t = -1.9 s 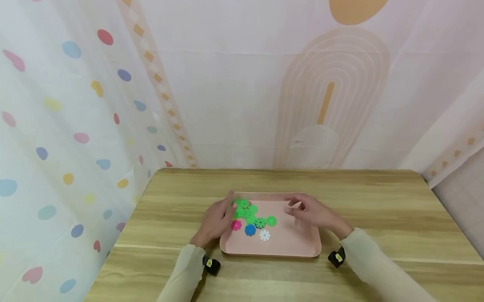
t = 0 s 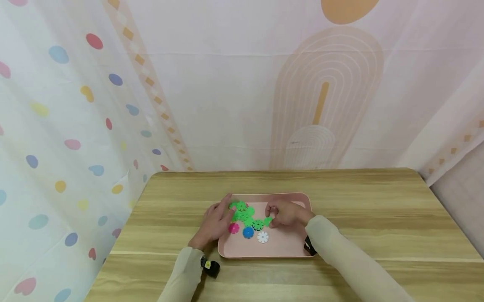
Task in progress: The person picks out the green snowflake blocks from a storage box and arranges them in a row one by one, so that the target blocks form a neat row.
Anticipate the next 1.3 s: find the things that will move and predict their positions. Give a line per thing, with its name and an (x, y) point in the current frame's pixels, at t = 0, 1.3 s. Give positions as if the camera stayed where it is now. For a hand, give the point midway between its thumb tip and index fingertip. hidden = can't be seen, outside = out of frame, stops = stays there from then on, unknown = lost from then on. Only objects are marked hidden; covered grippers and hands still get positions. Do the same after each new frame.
green snowflake block: (268, 221) (275, 214)
right hand: (257, 221) (264, 211)

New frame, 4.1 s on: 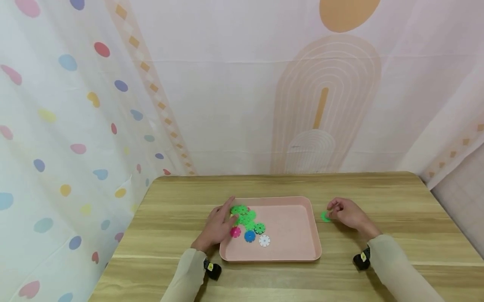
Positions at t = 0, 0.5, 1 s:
right hand: (315, 212) (302, 199) (271, 201)

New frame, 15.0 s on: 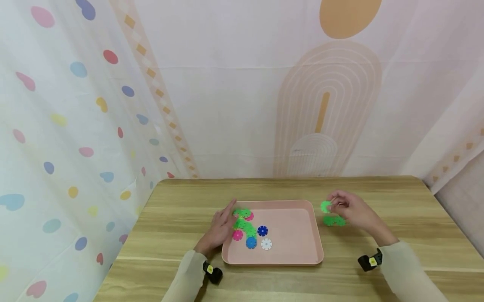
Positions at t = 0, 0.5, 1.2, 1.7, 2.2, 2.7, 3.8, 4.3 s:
green snowflake block: (326, 206) (350, 210) (353, 219) stops
right hand: (316, 204) (339, 207) (341, 217) (339, 219) (339, 218) (339, 219) (329, 208) (304, 201)

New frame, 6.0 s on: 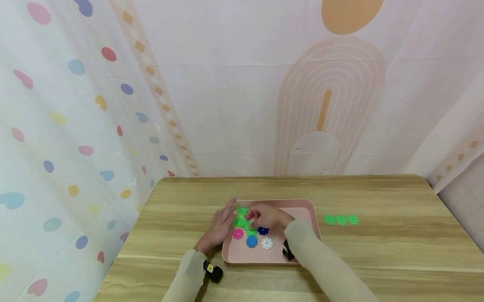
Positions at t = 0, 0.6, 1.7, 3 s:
green snowflake block: (247, 225) (247, 225) (251, 224) (273, 211)
right hand: (238, 223) (236, 224) (240, 222) (261, 208)

